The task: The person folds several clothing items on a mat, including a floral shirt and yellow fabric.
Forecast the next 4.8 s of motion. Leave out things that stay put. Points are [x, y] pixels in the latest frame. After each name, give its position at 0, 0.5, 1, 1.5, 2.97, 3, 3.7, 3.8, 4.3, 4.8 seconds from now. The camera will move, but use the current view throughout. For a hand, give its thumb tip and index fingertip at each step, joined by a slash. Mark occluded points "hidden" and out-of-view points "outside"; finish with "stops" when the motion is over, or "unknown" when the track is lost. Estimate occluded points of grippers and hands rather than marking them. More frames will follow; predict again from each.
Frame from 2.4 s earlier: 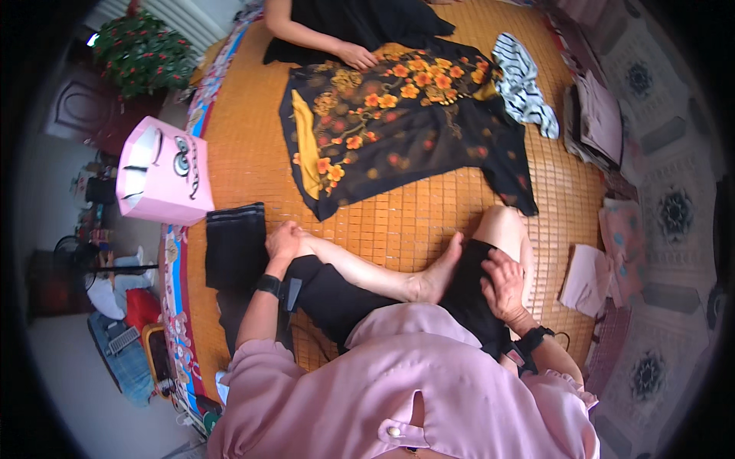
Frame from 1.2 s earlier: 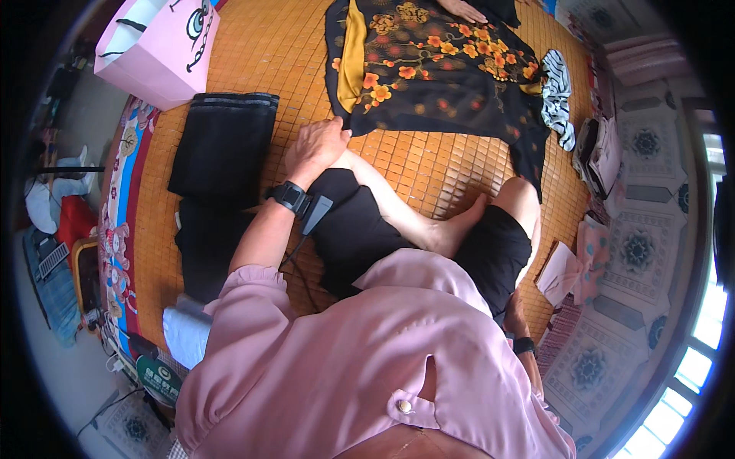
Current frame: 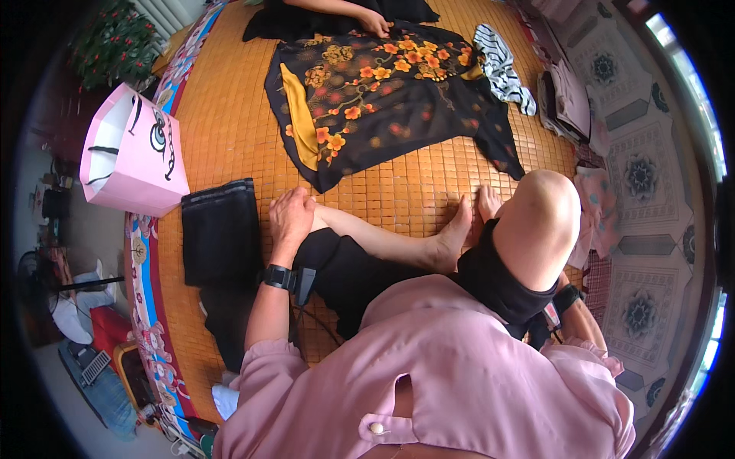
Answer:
black floral shirt with yellow lining: [385, 98] [385, 98] [394, 99] [385, 102] [359, 105] [359, 105] [364, 104] stops
left hand: [313, 200]/[304, 198] [345, 210]/[338, 205] [387, 231]/[369, 234] [396, 257]/[372, 252] [351, 163]/[349, 162] [355, 164]/[354, 163] [322, 147]/[325, 153] [328, 145]/[331, 153] [316, 130]/[330, 124] [343, 154]/[344, 139]
right hand: [531, 264]/[533, 249] [561, 210]/[564, 213] [509, 176]/[510, 172] [521, 130]/[516, 131] [351, 144]/[355, 141] [350, 146]/[355, 142] [351, 140]/[349, 138] [351, 138]/[350, 136] [351, 148]/[354, 145] [351, 123]/[352, 124]

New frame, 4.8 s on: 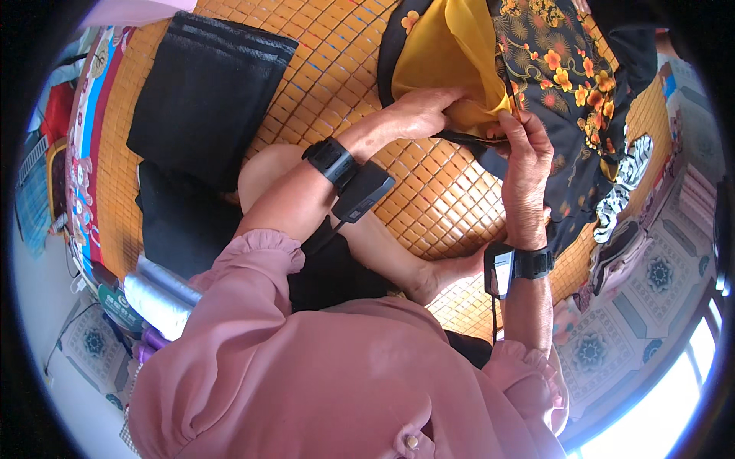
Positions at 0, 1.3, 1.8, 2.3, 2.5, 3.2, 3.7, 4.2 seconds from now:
black floral shirt with yellow lining: [540, 106] [543, 125] [540, 122] [546, 112] [548, 111] [549, 113] [554, 121] [536, 113]
left hand: [452, 119]/[467, 100] [395, 173]/[397, 166] [401, 113]/[401, 112] [433, 98]/[409, 101] [393, 88]/[383, 93] [366, 41]/[361, 44] [455, 52]/[450, 56] [461, 155]/[461, 154]
right hand: [507, 117]/[504, 116] [430, 170]/[437, 148] [424, 162]/[423, 160] [439, 162]/[424, 169] [446, 166]/[430, 172] [435, 168]/[430, 168] [467, 176]/[467, 176] [472, 159]/[486, 145]

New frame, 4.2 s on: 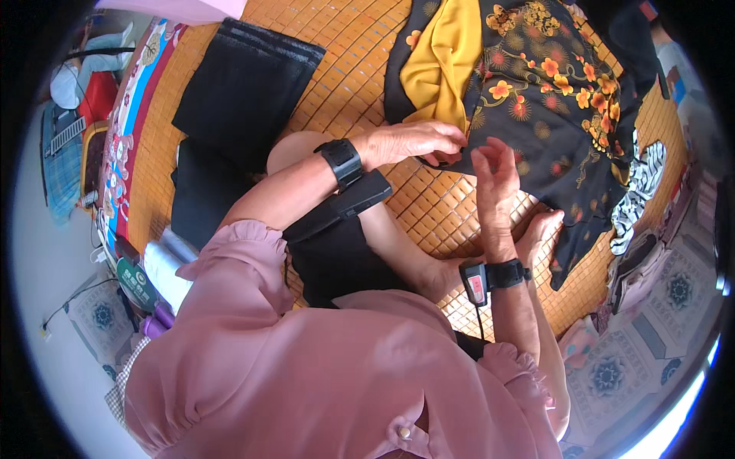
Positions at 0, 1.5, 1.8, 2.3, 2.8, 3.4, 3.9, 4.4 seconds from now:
black floral shirt with yellow lining: [531, 106] [532, 96] [537, 94] [526, 92] [537, 97] [533, 90] stops
left hand: [462, 145]/[466, 149] [397, 61]/[396, 62] [434, 147]/[430, 141] [405, 176]/[400, 171] [408, 141]/[406, 133] [404, 139]/[398, 141] [407, 77]/[401, 72] [413, 64]/[419, 54]
right hand: [476, 153]/[490, 141] [443, 144]/[447, 131] [474, 176]/[483, 158] [525, 191]/[526, 184] [536, 203]/[536, 192] [472, 168]/[478, 151] stops

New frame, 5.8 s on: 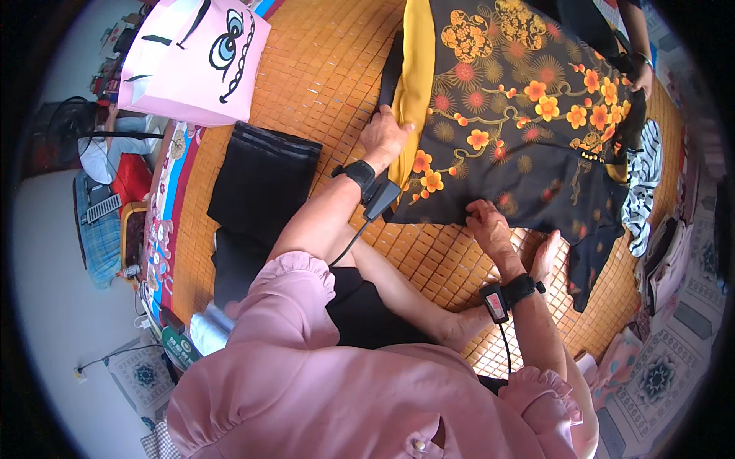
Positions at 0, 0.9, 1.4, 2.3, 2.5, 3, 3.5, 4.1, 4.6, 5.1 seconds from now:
black floral shirt with yellow lining: [517, 129] [510, 124] [507, 125] [508, 129] [501, 123] [518, 133] [529, 144] [522, 139] [506, 133] [513, 138]
left hand: [402, 126]/[385, 116] [402, 130]/[394, 126] [396, 131]/[388, 131] [372, 169]/[361, 164] [367, 177]/[358, 173] [396, 202]/[391, 195] [397, 204]/[395, 195] [401, 208]/[399, 197] [372, 149]/[369, 149] [358, 147]/[354, 148]
right hand: [470, 221]/[471, 210] [472, 223]/[473, 211] [546, 217]/[553, 208] [542, 231]/[556, 220] [538, 228]/[554, 217] [537, 228]/[552, 219] [560, 261]/[549, 247] [575, 243]/[580, 230] [550, 264]/[549, 242] [527, 267]/[546, 242]

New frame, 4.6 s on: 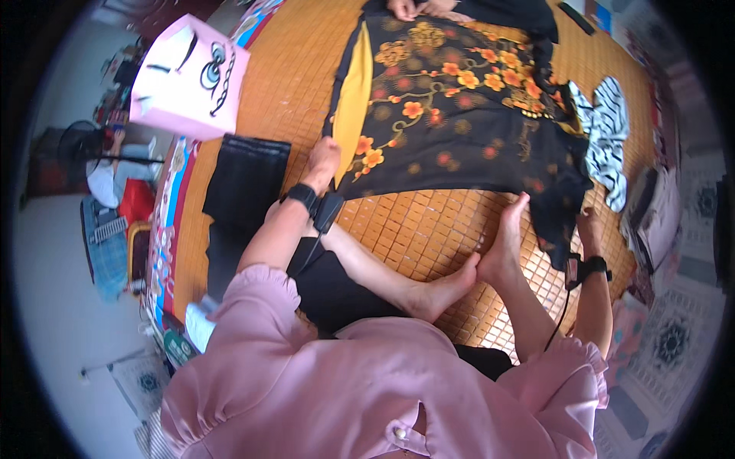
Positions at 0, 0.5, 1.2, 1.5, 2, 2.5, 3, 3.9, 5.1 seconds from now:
left hand: [336, 147]/[334, 148] [326, 149]/[324, 150] [352, 168]/[351, 145] [353, 150]/[347, 133] [360, 141]/[356, 127] [349, 155]/[346, 138] [335, 199]/[331, 194] [364, 214]/[364, 211] [380, 192]/[384, 189]
right hand: [496, 210]/[506, 201] [478, 221]/[498, 199] [480, 246]/[526, 197] [480, 244]/[526, 195] [482, 239]/[524, 194] [471, 227]/[518, 193] [502, 196]/[519, 179] [501, 201]/[507, 183] [508, 195]/[516, 184]

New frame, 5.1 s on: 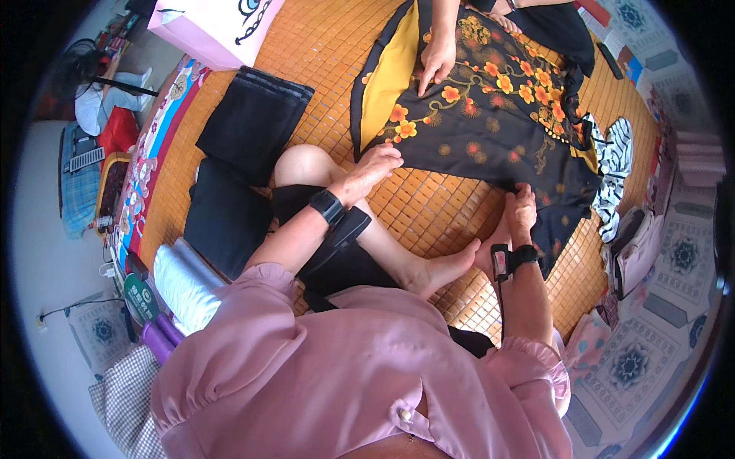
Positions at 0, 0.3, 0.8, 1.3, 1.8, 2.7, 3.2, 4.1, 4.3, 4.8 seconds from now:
left hand: [401, 160]/[404, 159] [396, 168]/[397, 168] [404, 171]/[405, 162] [409, 159]/[410, 150] [418, 115]/[418, 112] [418, 89]/[419, 85] [408, 94]/[407, 100] [396, 125]/[394, 125] [396, 165]/[393, 166] [403, 255]/[398, 246]

